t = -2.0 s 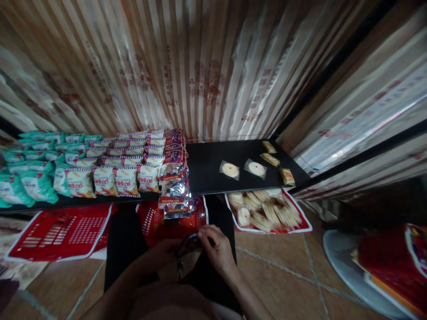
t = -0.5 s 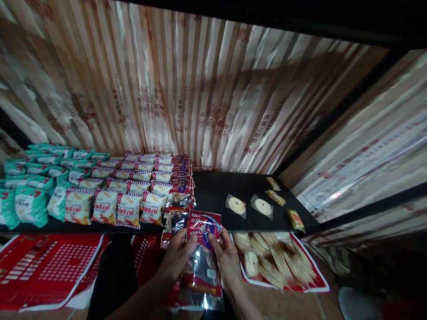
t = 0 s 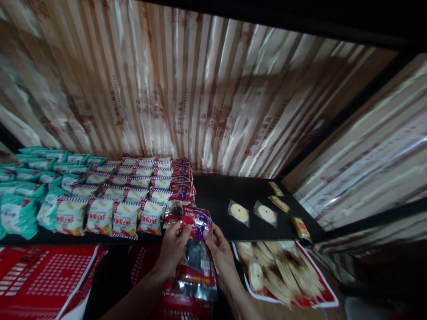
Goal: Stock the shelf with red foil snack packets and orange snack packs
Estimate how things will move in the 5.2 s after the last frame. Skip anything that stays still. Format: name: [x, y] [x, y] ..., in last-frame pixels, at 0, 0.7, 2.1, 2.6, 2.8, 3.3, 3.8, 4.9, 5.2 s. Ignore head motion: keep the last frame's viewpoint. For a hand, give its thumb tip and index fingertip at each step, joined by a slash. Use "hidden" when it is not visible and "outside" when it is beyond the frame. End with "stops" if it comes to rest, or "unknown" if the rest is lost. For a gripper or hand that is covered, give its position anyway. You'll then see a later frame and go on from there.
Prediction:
red foil snack packet: [195, 244] [204, 210] [187, 193] [184, 205] [185, 206] [184, 210] [185, 212] [178, 215] [176, 216]
left hand: [192, 225]/[192, 230] [194, 209]/[182, 197] [179, 213]/[178, 208] [176, 226]/[176, 225] [176, 228]/[176, 226] [176, 232]/[175, 229] [177, 235]/[176, 231] [165, 236]/[166, 232] [164, 239]/[163, 235]
right hand: [205, 231]/[204, 223] [210, 201]/[217, 192] [191, 189]/[197, 177] [190, 203]/[196, 189] [190, 204]/[195, 189] [191, 207]/[192, 194] [193, 208]/[194, 195] [185, 210]/[187, 198] [184, 214]/[185, 202]

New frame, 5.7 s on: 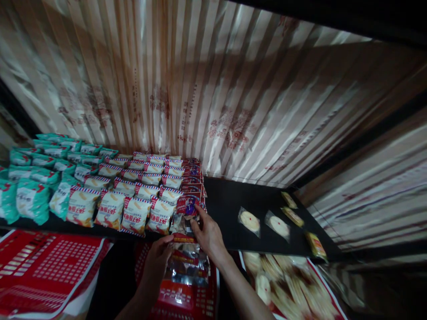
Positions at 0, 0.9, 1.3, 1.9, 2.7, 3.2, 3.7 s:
left hand: [176, 244]/[175, 239] [177, 243]/[176, 239] [179, 240]/[179, 236] [177, 242]/[177, 234] [180, 241]/[185, 232] [179, 241]/[185, 236] [180, 241]/[185, 237]
right hand: [195, 220]/[195, 205] [178, 213]/[179, 202] [177, 213]/[180, 200] [177, 212]/[180, 198] [179, 199]/[186, 185] [179, 198]/[185, 184] [179, 197]/[181, 188]

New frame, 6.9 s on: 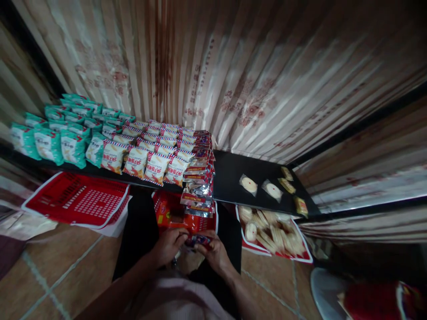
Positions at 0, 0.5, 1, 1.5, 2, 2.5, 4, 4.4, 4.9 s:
red foil snack packet: [198, 242] [209, 229] [220, 202] [222, 183] [225, 152] [214, 139] [206, 137] stops
left hand: [187, 235]/[192, 239] [194, 228]/[193, 230] [210, 213]/[210, 215] [216, 189]/[212, 193] [208, 164]/[211, 159] [211, 154]/[210, 144] [210, 143]/[213, 141] [209, 142]/[208, 142] [208, 142]/[206, 141]
right hand: [194, 246]/[195, 245] [205, 241]/[199, 239] [224, 207]/[221, 200] [225, 187]/[230, 181] [229, 150]/[233, 145] [217, 136]/[217, 133] [211, 141]/[208, 139] [218, 140]/[216, 139] [214, 143]/[213, 143]

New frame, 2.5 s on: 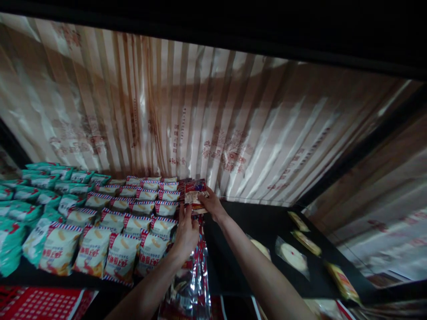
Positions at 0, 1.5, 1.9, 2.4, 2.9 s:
red foil snack packet: [195, 197] [189, 191] stops
left hand: [194, 220]/[191, 204] [193, 199]/[197, 194] [193, 197]/[192, 195] [192, 196]/[190, 194] unknown
right hand: [198, 194]/[198, 188] [195, 195]/[192, 191] [202, 192]/[201, 190] [199, 198]/[199, 195] [198, 203]/[196, 196]

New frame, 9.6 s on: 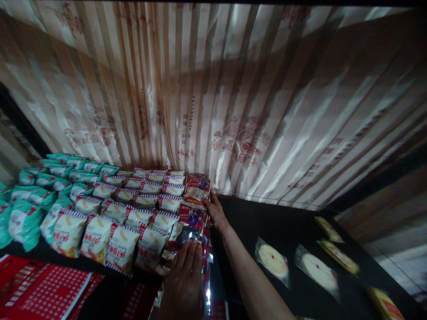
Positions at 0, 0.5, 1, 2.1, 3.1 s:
red foil snack packet: [197, 193] [196, 193] [197, 194] [219, 205] [212, 235]
left hand: [201, 273]/[201, 247] [197, 261]/[198, 245] [197, 264]/[197, 245] [190, 255]/[194, 241] [176, 241]/[182, 233]
right hand: [204, 197]/[208, 190] [204, 197]/[206, 192] [208, 195]/[208, 197] [231, 213]/[234, 214] [229, 246]/[231, 247]

